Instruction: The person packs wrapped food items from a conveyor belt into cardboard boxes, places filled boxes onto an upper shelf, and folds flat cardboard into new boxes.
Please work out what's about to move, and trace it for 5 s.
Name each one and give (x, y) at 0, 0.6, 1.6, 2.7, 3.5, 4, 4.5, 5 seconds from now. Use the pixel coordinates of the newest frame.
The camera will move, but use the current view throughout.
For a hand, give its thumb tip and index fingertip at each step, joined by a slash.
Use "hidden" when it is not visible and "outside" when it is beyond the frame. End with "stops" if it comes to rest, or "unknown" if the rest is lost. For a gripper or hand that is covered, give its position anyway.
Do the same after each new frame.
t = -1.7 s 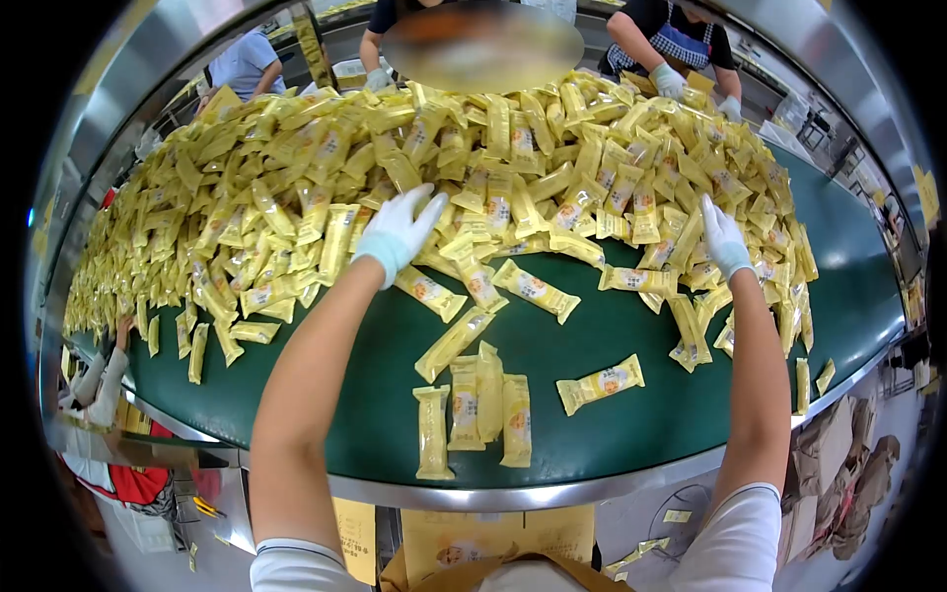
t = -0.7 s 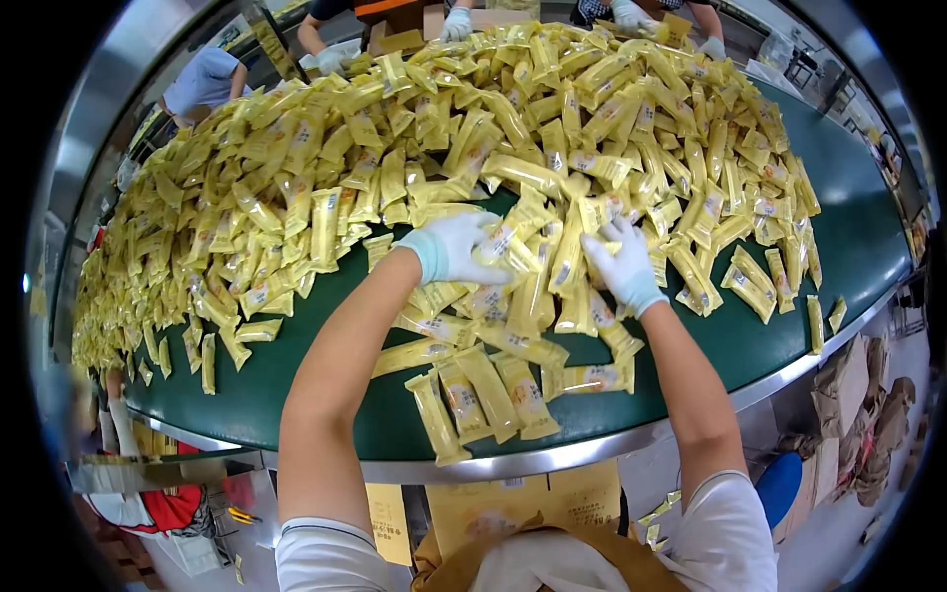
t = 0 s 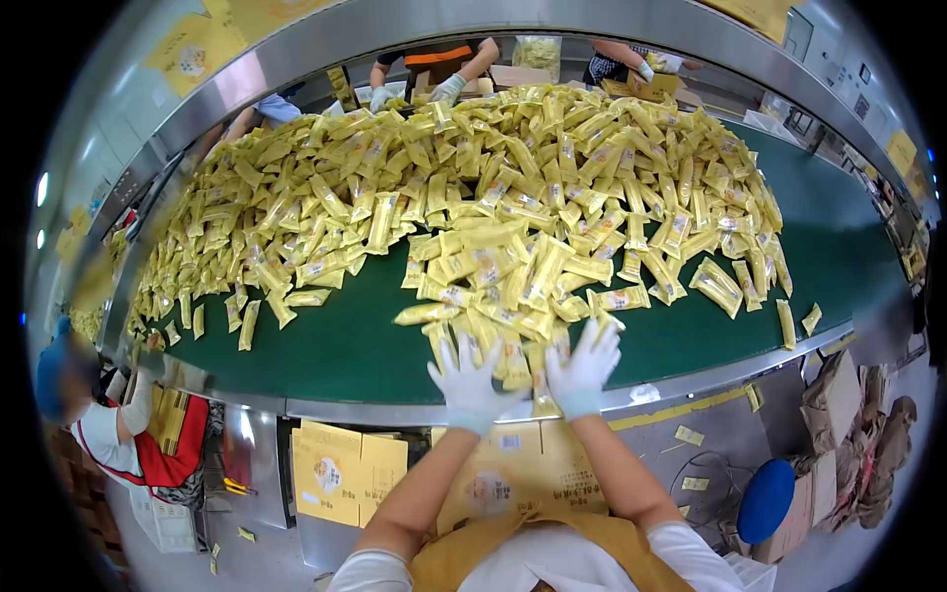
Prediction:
yellow cardboard box: (515, 468) (520, 478) (546, 490) (516, 497) (554, 470) (524, 477) (520, 487) (521, 475)
bunch of yellow snack packets: (462, 352) (451, 333) stops
left hand: (524, 389)/(496, 334) (473, 467)/(432, 438) (483, 570)/(518, 564) (515, 498)/(518, 466) (479, 489)/(501, 445) (476, 453)/(488, 453) (474, 486)/(470, 469) (470, 391)/(457, 361)
right hand: (549, 349)/(596, 319) (542, 416)/(542, 411) (673, 444)/(674, 415) (569, 554)/(580, 479) (628, 442)/(626, 414) (550, 487)/(568, 429) (567, 472)/(591, 427) (558, 387)/(567, 366)

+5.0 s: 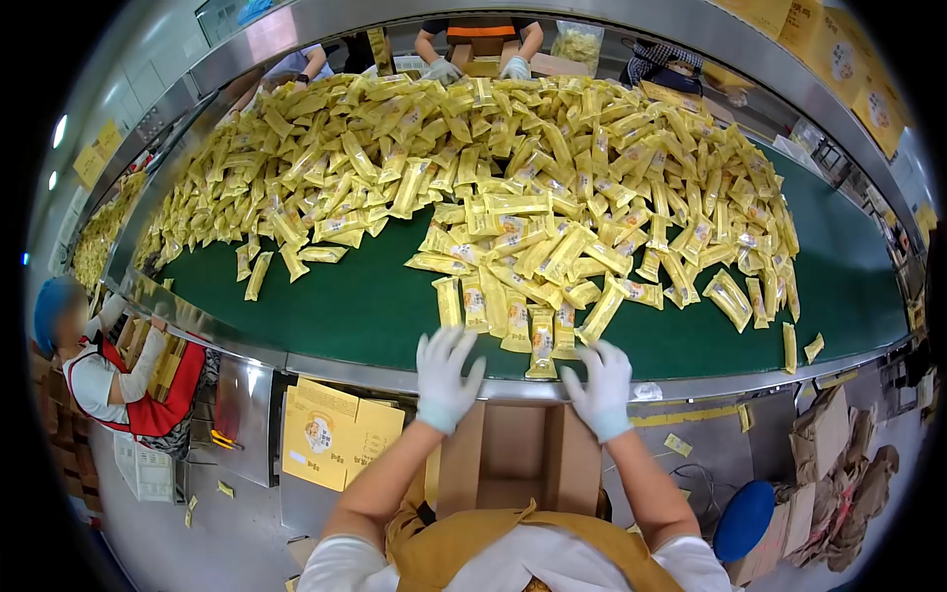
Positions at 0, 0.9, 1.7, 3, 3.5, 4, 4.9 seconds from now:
bunch of yellow snack packets: (468, 303) (449, 329) (450, 310) (459, 331) (451, 291) (458, 314) (462, 416)
bunch of yellow snack packets: (570, 329) (598, 346) (540, 312) (535, 314) (539, 349) (564, 338) (502, 475)
left hand: (481, 364)/(473, 332) (440, 334)/(418, 302) (451, 325)/(432, 316) (457, 367)/(453, 309) (439, 322)/(447, 270) (460, 347)/(448, 294) (438, 380)/(488, 365)
right hand: (569, 371)/(580, 352) (595, 386)/(602, 357) (535, 331)/(555, 323) (530, 344)/(548, 314) (548, 382)/(549, 336) (567, 376)/(574, 328) (525, 504)/(511, 457)

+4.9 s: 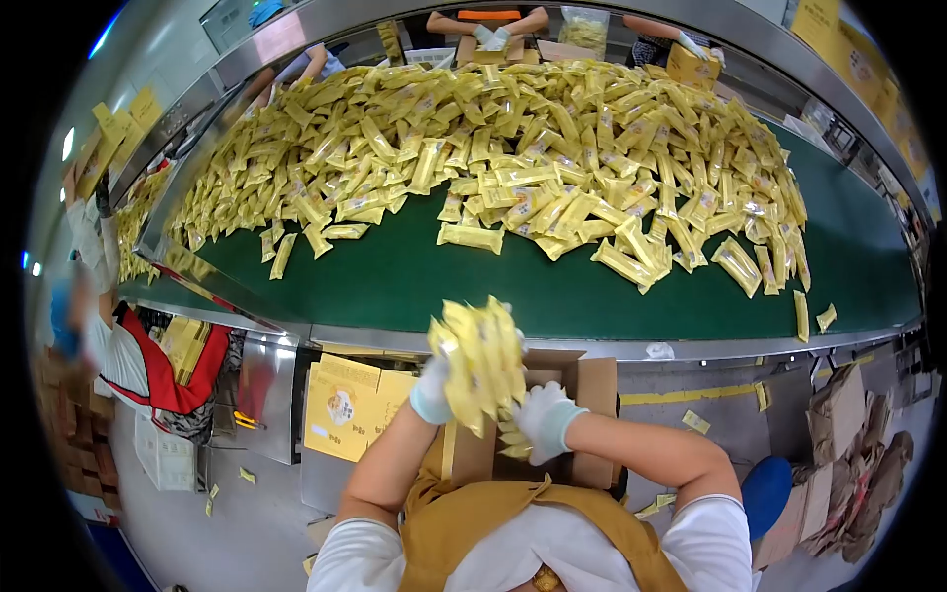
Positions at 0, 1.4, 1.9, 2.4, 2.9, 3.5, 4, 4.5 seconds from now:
bunch of yellow snack packets: (478, 360) (532, 394) stops
bunch of yellow snack packets: (518, 429) (529, 446) stops
bunch of yellow snack packets: hidden (527, 225) (505, 289) (487, 301) (508, 302) (526, 304) (499, 297) (426, 233)
bunch of yellow snack packets: hidden (628, 257) (613, 276) (604, 309) (599, 318) (605, 277) (609, 295) (600, 272)
left hand: (454, 320)/(502, 314) (586, 221)/(566, 180) (503, 312)/(524, 282) (461, 284)/(458, 259) (503, 305)/(497, 275) (513, 321)/(512, 298) (503, 329)/(489, 268) (428, 203)/(429, 212)
right hand: (541, 459)/(527, 412) (618, 235)/(636, 210) (578, 306)/(594, 255) (615, 320)/(619, 296) (612, 335)/(613, 312) (618, 282)/(613, 266) (615, 326)/(622, 273) (601, 299)/(604, 260)

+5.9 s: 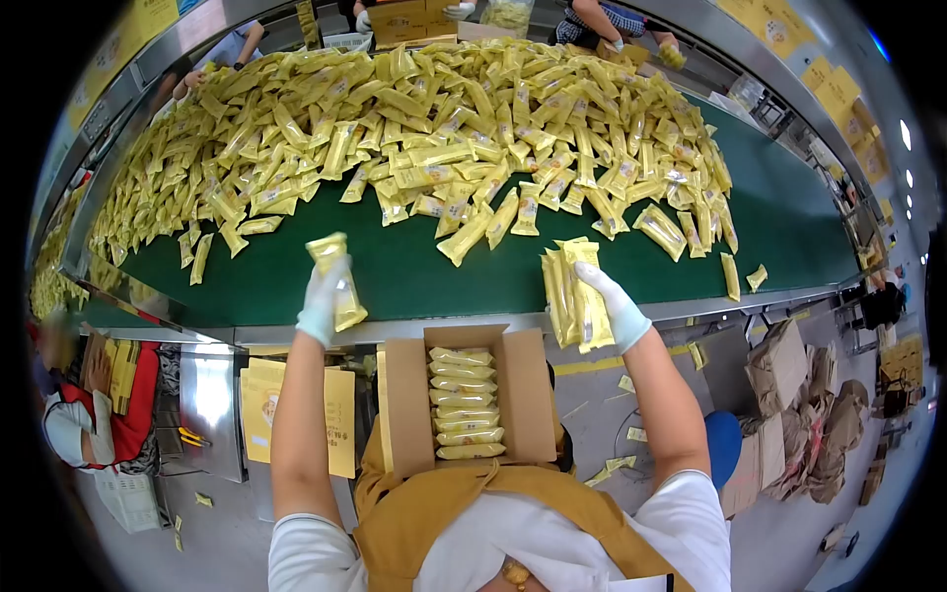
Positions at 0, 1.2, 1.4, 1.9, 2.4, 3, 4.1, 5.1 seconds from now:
bunch of yellow snack packets: (337, 281) (462, 370) stops
bunch of yellow snack packets: (577, 296) (461, 437) (459, 435) (468, 425) (468, 425) (468, 425) (468, 425) hidden
bunch of yellow snack packets: hidden (466, 235) (466, 235) (466, 226) (454, 284) (466, 290) (398, 290) (477, 397)
bunch of yellow snack packets: hidden (525, 210) (525, 210) (523, 202) (516, 233) (520, 238) (510, 258) (490, 443)
single yellow snack packet: hidden hidden hidden hidden (442, 234) (431, 244) stops
left hand: (343, 258)/(346, 253) (468, 405)/(485, 341) (466, 402)/(484, 349) (474, 241)/(443, 189) (432, 301)/(442, 249) (463, 285)/(473, 266) (394, 309)/(396, 264) (480, 426)/(489, 383)
right hand: (580, 270)/(553, 277) (473, 463)/(460, 416) (475, 460)/(453, 418) (497, 217)/(514, 191) (519, 288)/(504, 256) (524, 260)/(537, 242) (514, 284)/(526, 235) (508, 444)/(505, 424)

